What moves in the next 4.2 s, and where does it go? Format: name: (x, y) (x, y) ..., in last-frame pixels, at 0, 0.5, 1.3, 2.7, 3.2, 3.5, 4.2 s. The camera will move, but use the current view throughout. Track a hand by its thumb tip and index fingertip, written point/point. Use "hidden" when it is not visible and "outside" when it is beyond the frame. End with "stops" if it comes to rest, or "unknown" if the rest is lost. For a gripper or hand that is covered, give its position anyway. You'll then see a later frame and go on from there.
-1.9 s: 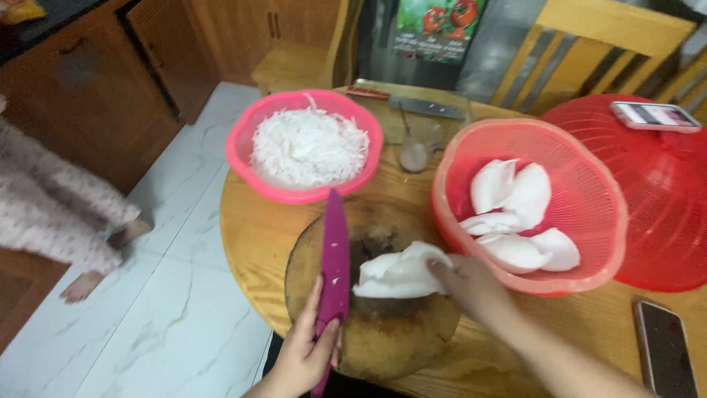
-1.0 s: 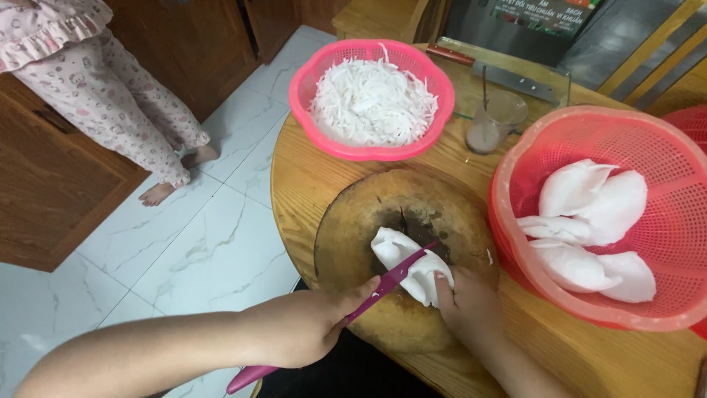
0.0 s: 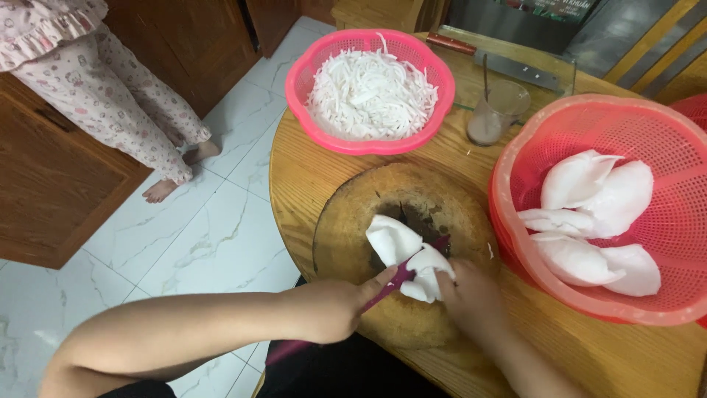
magenta kitchen knife: (378, 294) (371, 269) (363, 259) (407, 278) (411, 271) (416, 267) (409, 274)
long white coconut flesh piece: (426, 274) (441, 274) (446, 278) (448, 312) stops
left hand: (344, 314)/(397, 265) (358, 280)/(385, 234) (348, 276)/(366, 228) (343, 296)/(401, 282) (342, 291)/(410, 273) (348, 288)/(413, 267) (344, 297)/(412, 273)
right hand: (438, 270)/(440, 283) (448, 262)/(460, 291) (450, 275)/(446, 260) (448, 302)/(421, 289) (446, 305)/(415, 289) stops

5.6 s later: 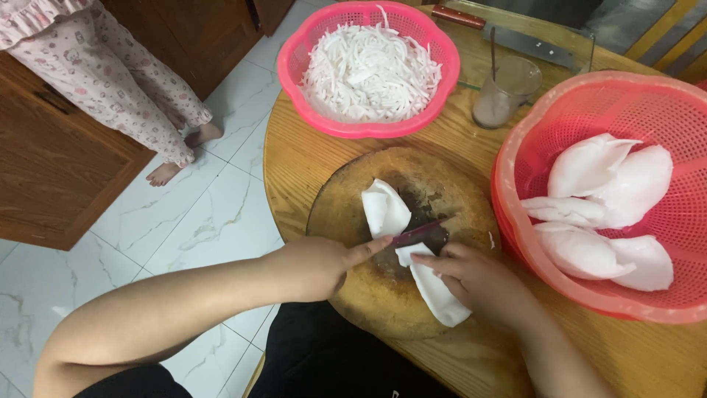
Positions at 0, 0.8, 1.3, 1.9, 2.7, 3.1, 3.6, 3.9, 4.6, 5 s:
magenta kitchen knife: (395, 241) (394, 254) (408, 250) (400, 255) (401, 259) (409, 256) (405, 260) (402, 261) (406, 221) (343, 119)
left hand: (326, 272)/(392, 238) (315, 280)/(390, 259) (333, 279)/(408, 251) (325, 285)/(395, 259) (329, 294)/(396, 264) (334, 289)/(406, 253) (328, 291)/(401, 263) (329, 293)/(398, 264) (343, 259)/(401, 223) (335, 128)/(340, 96)
right hand: (441, 276)/(412, 260) (444, 282)/(411, 264) (441, 283)/(414, 266) (434, 275)/(421, 271) (419, 266)/(435, 282) (419, 267)/(451, 277) (425, 272)/(443, 279) (427, 271)/(445, 277) (440, 282)/(427, 283) (446, 282)/(423, 276)

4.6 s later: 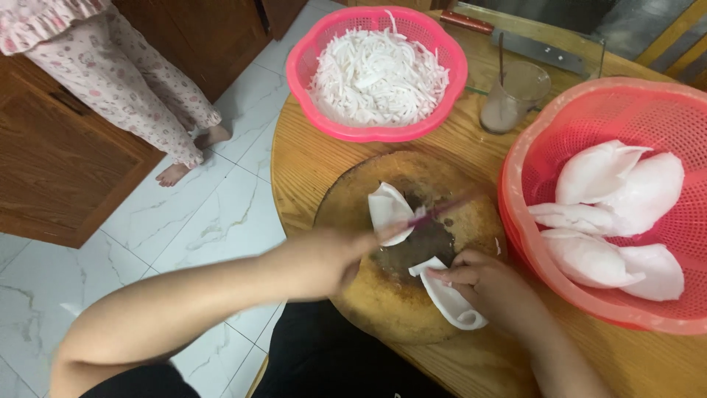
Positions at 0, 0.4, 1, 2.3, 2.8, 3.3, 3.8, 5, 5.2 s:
magenta kitchen knife: (411, 223) (349, 121) (315, 212) (407, 260) (404, 266) (406, 263) (406, 265) (390, 256) (394, 259)
long white coconut flesh piece: (449, 295) (451, 294) (450, 293) (445, 294) (445, 294) (445, 295) (446, 293) (441, 288) (430, 275)
left hand: (348, 260)/(406, 225) (342, 131)/(347, 99) (303, 221)/(314, 172) (341, 289)/(401, 254) (334, 296)/(396, 263) (334, 292)/(402, 258) (340, 297)/(397, 262) (332, 293)/(387, 248) (335, 298)/(389, 253)
right hand: (445, 285)/(431, 286) (451, 285)/(428, 279) (452, 283)/(428, 275) (445, 286)/(423, 273) (444, 287)/(424, 272) (440, 283)/(427, 276) (451, 283)/(427, 270) (451, 286)/(442, 259) (431, 317)/(426, 273)

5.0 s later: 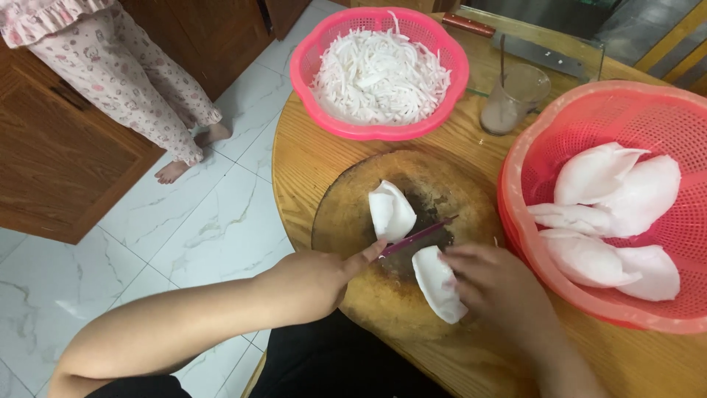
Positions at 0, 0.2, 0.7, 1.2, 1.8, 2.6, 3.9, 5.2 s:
magenta kitchen knife: (388, 251) (392, 254) (393, 264) (396, 270) (408, 247) (380, 251) (369, 243) (393, 250)
long white coconut flesh piece: (437, 284) (428, 272) (427, 271) (427, 272) (433, 250) (432, 257) (423, 248) (413, 270)
left hand: (330, 287)/(385, 243) (332, 292)/(387, 248) (329, 298)/(387, 259) (329, 304)/(391, 268) (336, 283)/(402, 241) (362, 268)/(386, 225) (355, 264)/(381, 214) (365, 269)/(400, 229)
right hand: (448, 282)/(439, 256) (428, 314)/(423, 270) (433, 308)/(423, 276) (431, 310)/(423, 277) (440, 284)/(430, 258) (441, 276)/(427, 260) (428, 274)/(416, 254) (414, 309)/(408, 277)

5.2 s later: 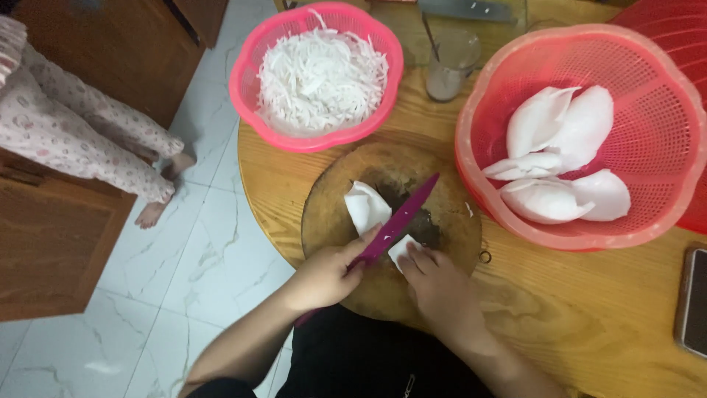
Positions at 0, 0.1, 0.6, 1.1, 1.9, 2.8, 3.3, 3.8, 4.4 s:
left hand: (360, 267)/(380, 224) (353, 274)/(380, 232) (337, 297)/(375, 259) (328, 296)/(370, 253) (325, 301)/(370, 259) (324, 301)/(374, 257) (331, 296)/(380, 249) (325, 302)/(375, 258) (330, 291)/(383, 244)

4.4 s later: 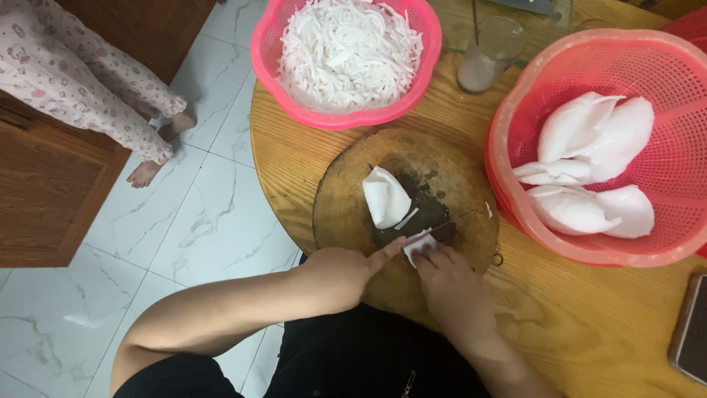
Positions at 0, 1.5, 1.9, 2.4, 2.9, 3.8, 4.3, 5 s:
left hand: (345, 282)/(403, 240) (355, 286)/(395, 244) (355, 289)/(390, 247) (358, 297)/(393, 254) (357, 291)/(404, 244) (360, 291)/(403, 246) (360, 284)/(403, 232) (363, 286)/(404, 243)

